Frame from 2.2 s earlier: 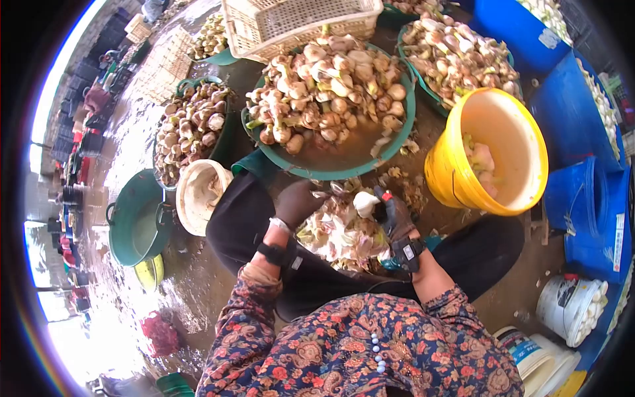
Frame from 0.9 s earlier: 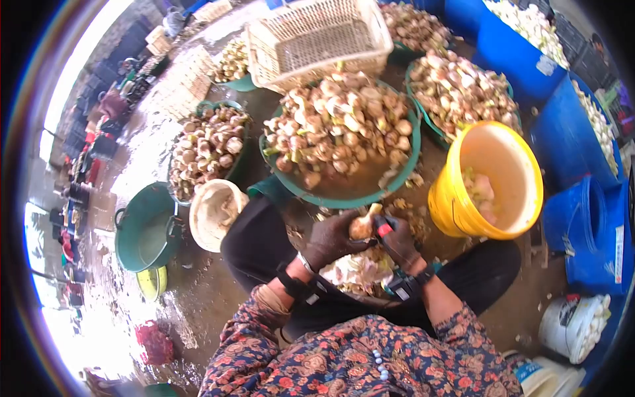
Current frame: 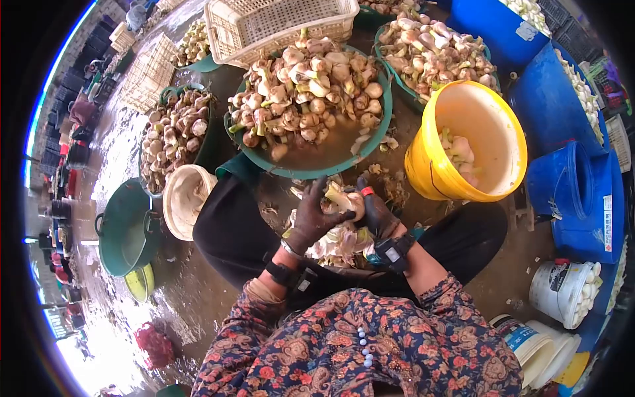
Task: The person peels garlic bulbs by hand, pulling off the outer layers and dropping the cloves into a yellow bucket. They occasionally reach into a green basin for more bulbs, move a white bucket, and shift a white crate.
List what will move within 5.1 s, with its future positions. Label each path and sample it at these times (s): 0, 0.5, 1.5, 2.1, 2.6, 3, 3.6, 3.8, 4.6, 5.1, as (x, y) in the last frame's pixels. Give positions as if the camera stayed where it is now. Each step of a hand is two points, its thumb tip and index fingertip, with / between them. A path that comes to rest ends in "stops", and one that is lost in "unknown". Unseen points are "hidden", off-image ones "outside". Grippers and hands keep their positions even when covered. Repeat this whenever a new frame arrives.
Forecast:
garlic bulb: (346, 203) (348, 205) (447, 111) hidden hidden hidden hidden hidden hidden hidden
garlic bulb: hidden hidden (278, 149) (313, 172) (324, 190) (336, 205) (331, 199) (348, 203) (345, 189) (369, 165)
left hand: (347, 213)/(334, 182) (333, 211)/(330, 195) (293, 159)/(278, 157) (321, 180)/(312, 170) (334, 207)/(331, 180) (335, 205)/(330, 188) (312, 185)/(322, 184) (315, 204)/(323, 200) (335, 193)/(337, 192) (326, 188)/(317, 178)
right hand: (362, 184)/(344, 191) (355, 188)/(350, 185) (440, 141)/(405, 137) (347, 174)/(347, 182) (350, 183)/(345, 195) (341, 188)/(340, 185) (341, 194)/(338, 186) (351, 190)/(347, 185) (375, 176)/(350, 172) (397, 156)/(374, 152)

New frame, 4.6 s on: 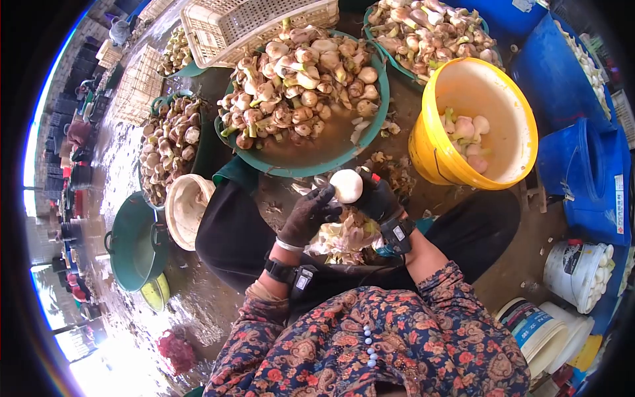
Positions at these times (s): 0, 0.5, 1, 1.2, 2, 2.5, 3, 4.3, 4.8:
garlic bulb: (345, 186) (369, 157) (474, 138) hidden hidden hidden hidden hidden hidden
garlic bulb: hidden hidden (327, 144) (340, 171) (334, 193) (336, 197) (356, 178) (354, 192) (356, 187)
left hand: (332, 195)/(336, 192) (322, 191)/(313, 178) (332, 146)/(327, 142) (350, 180)/(338, 160) (340, 195)/(335, 182) (325, 202)/(326, 190) (335, 230)/(337, 223) (345, 199)/(343, 189) (359, 243)/(352, 240)
right hand: (375, 170)/(349, 168) (397, 147)/(372, 144) (359, 154)/(352, 164) (353, 159)/(351, 168) (342, 190)/(344, 193) (339, 215)/(336, 192) (367, 164)/(362, 168) (352, 169)/(352, 178) (361, 170)/(357, 171)

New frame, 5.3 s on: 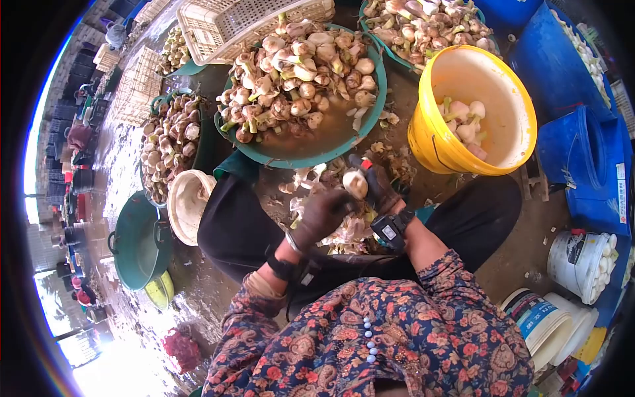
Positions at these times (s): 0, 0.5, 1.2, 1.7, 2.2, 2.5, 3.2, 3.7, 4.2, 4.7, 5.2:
garlic bulb: (354, 184) (354, 177) (351, 170) (351, 169) (346, 179) (281, 121) hidden hidden hidden hidden hidden
garlic bulb: hidden hidden hidden hidden hidden hidden hidden (340, 175) (345, 176) (347, 193) (334, 182)
left hand: (357, 213)/(352, 211) (346, 183)/(347, 191) (352, 184)/(340, 181) (337, 182)/(340, 185) (341, 199)/(332, 176) (282, 134)/(286, 123) (304, 112)/(301, 98) (354, 190)/(343, 162) (355, 201)/(335, 164) (337, 192)/(336, 181) (319, 180)/(325, 175)
right hand: (358, 165)/(351, 160) (354, 163)/(364, 170) (363, 155)/(360, 169) (361, 157)/(358, 170) (354, 163)/(356, 179) (362, 155)/(348, 175) (354, 154)/(349, 171) (348, 162)/(350, 176) (358, 156)/(340, 165) (344, 176)/(337, 181) (337, 198)/(329, 167)

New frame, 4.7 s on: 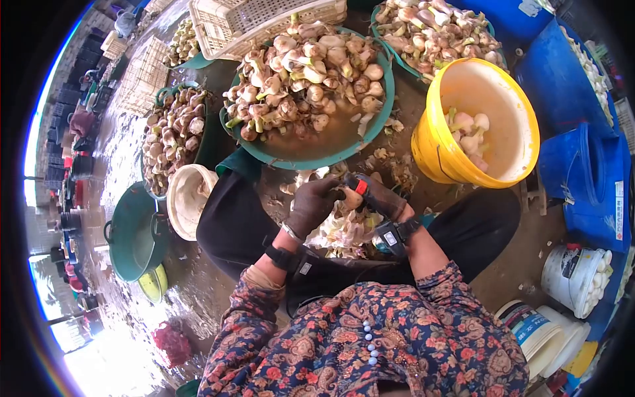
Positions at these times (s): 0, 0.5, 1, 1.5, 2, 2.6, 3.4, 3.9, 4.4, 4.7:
garlic bulb: (350, 198) (339, 186) (336, 203) (362, 170) (365, 160) hidden hidden hidden hidden hidden
garlic bulb: hidden hidden hidden hidden hidden (345, 154) (348, 172) (351, 187) (339, 191) (342, 185)
left hand: (341, 196)/(340, 185) (324, 183)/(330, 178) (316, 183)/(323, 181) (322, 201)/(322, 185) (320, 156)/(308, 142) (342, 163)/(346, 143) (352, 188)/(334, 158) (338, 194)/(344, 180) (323, 197)/(324, 182) (327, 193)/(324, 178)
right hand: (349, 181)/(342, 185) (341, 202)/(335, 171) (339, 193)/(334, 188) (379, 161)/(362, 159) (393, 149)/(371, 149) (368, 150)/(356, 163) (363, 161)/(343, 174) (358, 168)/(347, 183) (350, 203)/(336, 175) (345, 182)/(343, 169)

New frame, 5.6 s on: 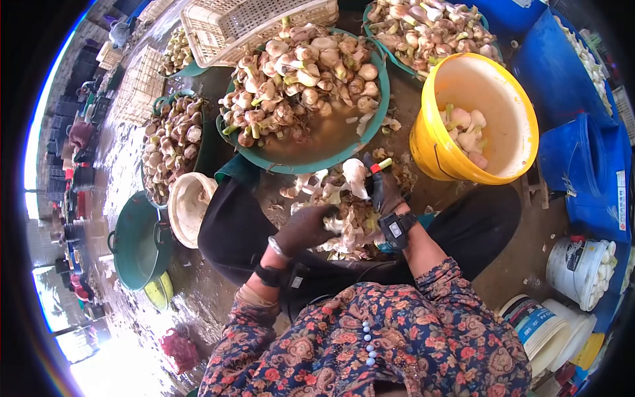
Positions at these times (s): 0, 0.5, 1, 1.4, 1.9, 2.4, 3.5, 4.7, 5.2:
yellow bucket: (475, 119) (475, 119) (475, 119) (475, 119) (481, 122) (499, 129) (488, 149) stops
garlic bulb: (354, 173) (359, 173) (285, 95) hidden hidden hidden hidden hidden hidden
left hand: (343, 229)/(341, 216) (344, 251)/(351, 244) (294, 131)/(291, 111) (298, 150)/(296, 148) (142, 252)/(138, 237) (270, 196)/(265, 177) (389, 250)/(387, 256) (391, 264)/(386, 259) (277, 158)/(279, 159)
right hand: (367, 158)/(355, 163) (371, 160)/(365, 178) (376, 151)/(359, 166) (365, 162)/(363, 174) (455, 131)/(442, 125) (514, 156)/(506, 148) (407, 153)/(399, 167) (334, 157)/(337, 167) (349, 148)/(346, 144)

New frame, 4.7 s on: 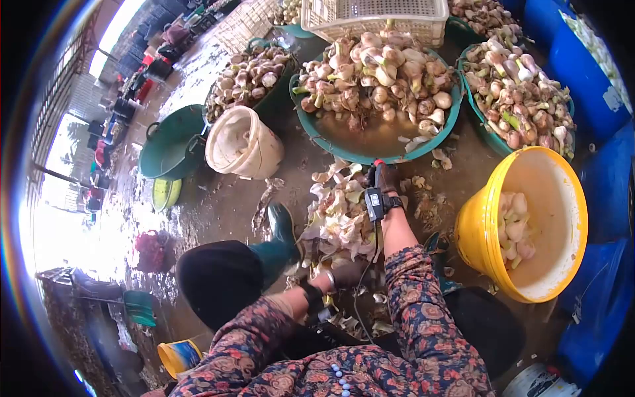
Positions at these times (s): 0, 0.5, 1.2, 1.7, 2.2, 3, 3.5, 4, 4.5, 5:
large green basin of garlic: (377, 99) (377, 99) (366, 94) (374, 105) (374, 104) (369, 146) (359, 188) (355, 201) stops
white plastic crate: (374, 17) (374, 17) (374, 17) (374, 17) (374, 17) (374, 17) (374, 17) (374, 17) (374, 17) (389, 35)
left hand: (368, 283)/(367, 276) (326, 135)/(328, 137) (317, 131)/(318, 133) (324, 133)/(324, 136) (322, 132)/(323, 137) (303, 195)/(305, 196) (288, 252)/(289, 248) (267, 245)/(264, 247) (295, 151)/(284, 130) (306, 158)/(290, 132)
right hand: (374, 158)/(372, 168) (391, 157)/(392, 154) (318, 274)/(323, 275) (318, 344)/(324, 347) (404, 150)/(400, 157) (397, 221)/(395, 231) (380, 271)/(380, 277) (389, 274)/(405, 280) (414, 74)/(433, 65) (396, 54)/(395, 52)

